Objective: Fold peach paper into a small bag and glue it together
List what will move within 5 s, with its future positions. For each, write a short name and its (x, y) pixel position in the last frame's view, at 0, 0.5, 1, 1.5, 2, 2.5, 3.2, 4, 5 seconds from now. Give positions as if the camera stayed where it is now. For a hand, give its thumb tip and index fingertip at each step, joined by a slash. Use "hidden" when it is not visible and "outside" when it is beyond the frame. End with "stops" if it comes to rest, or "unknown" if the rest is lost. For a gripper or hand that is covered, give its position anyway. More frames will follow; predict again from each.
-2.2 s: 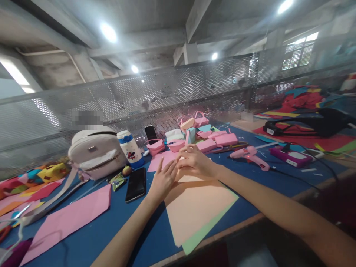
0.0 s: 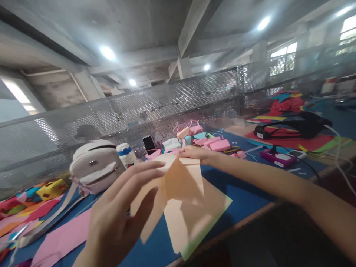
folded peach paper: (172, 185) (180, 200) (180, 197) (178, 194) (173, 184) stops
left hand: (152, 185)/(166, 172) (170, 207)/(179, 192) (184, 193)/(186, 187) (184, 192)/(186, 188) (176, 192)/(187, 188) (176, 191)/(186, 190) (175, 196)/(184, 193) (176, 196)/(182, 193) (178, 196)/(183, 193)
right hand: (174, 158)/(174, 164) (186, 182)/(189, 185) (188, 183)/(189, 184) (191, 181)/(189, 182) (194, 182)/(189, 185) (201, 197)/(191, 197) (200, 195)/(187, 191) (197, 190)/(186, 190) (196, 189)/(187, 191)

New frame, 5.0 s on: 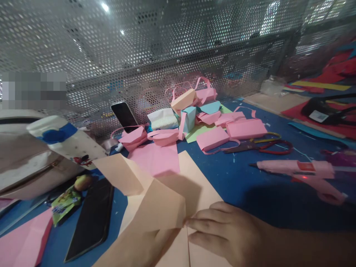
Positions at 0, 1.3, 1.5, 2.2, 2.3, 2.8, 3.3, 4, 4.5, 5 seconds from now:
folded peach paper: (153, 211) (154, 216) (155, 215) (155, 209) (155, 207) (155, 205) (155, 206) (149, 205) (148, 209) (149, 210)
right hand: (208, 249)/(186, 239) (207, 245)/(188, 239) (210, 248)/(188, 240) (213, 240)/(191, 234) (213, 242)/(189, 234) (212, 239)/(190, 233) (211, 240)/(187, 235) (207, 256)/(185, 244) (204, 255)/(186, 242) (203, 255)/(187, 241)

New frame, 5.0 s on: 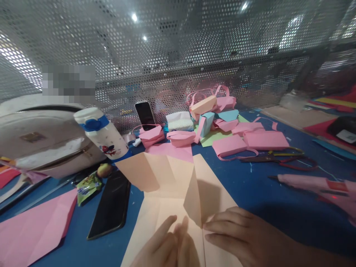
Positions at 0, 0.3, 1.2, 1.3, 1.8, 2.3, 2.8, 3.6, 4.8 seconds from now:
folded peach paper: (169, 203) (168, 201) (168, 197) (169, 198) (167, 201) (172, 199) (172, 194) (173, 198) (171, 202)
right hand: (223, 254)/(205, 239) (226, 249)/(205, 239) (235, 246)/(204, 242) (238, 250)/(204, 242) (233, 244)/(204, 242) (229, 251)/(204, 243) (223, 249)/(205, 239) (240, 261)/(209, 247) outside

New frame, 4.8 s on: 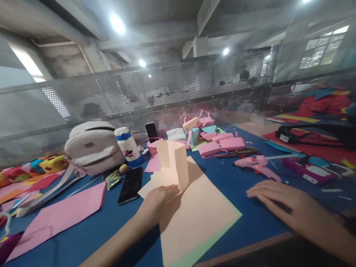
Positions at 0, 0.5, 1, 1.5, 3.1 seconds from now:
folded peach paper: (169, 174) (174, 174) (173, 173) (172, 169) (173, 166)
pink hot glue gun: (256, 164) (255, 163) (244, 165) (204, 169) (206, 177)
left hand: (172, 197)/(180, 198) (166, 192)/(177, 188) (170, 194)/(182, 188) (168, 190)/(179, 185) (172, 186)/(179, 181)
right hand: (259, 197)/(248, 198) (267, 174)/(264, 168) (244, 170)/(239, 170) (203, 174)/(209, 180) (202, 178)/(206, 186)

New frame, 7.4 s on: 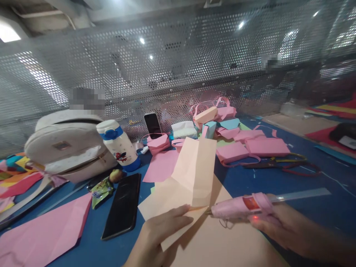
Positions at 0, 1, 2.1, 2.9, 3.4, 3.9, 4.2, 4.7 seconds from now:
folded peach paper: (184, 189) (185, 190) (182, 188) (175, 188) (169, 198) (169, 206) (171, 238) (155, 220)
pink hot glue gun: hidden (241, 213) (251, 209) (239, 178) (264, 168) (278, 176) (294, 185) (294, 185)
left hand: (185, 237)/(195, 222) (180, 239)/(194, 222) (178, 237)/(191, 219) (175, 232)/(189, 222) (162, 244)/(181, 240) (147, 246)/(171, 249) (141, 255)/outside (148, 211)/(131, 179)

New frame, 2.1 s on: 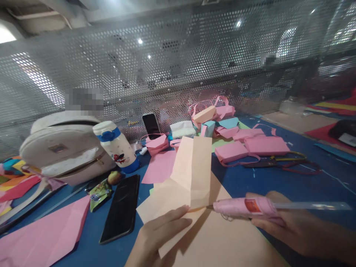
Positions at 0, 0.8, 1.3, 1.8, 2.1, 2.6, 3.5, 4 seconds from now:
folded peach paper: (181, 189) (174, 190) (167, 201) (167, 210) (169, 242) (153, 224) (158, 212) (159, 213)
pink hot glue gun: (251, 208) (239, 178) (264, 167) (279, 175) (295, 185) stops
left hand: (177, 240)/(190, 221) (174, 236)/(188, 225) (160, 249)/(179, 244) (145, 251)/(169, 255) (138, 260)/outside (145, 214)/(126, 183) (156, 255)/(148, 220) (160, 264)/(154, 227)
right hand: (254, 217)/(251, 214) (243, 194)/(246, 203) (278, 192)/(277, 196) unknown

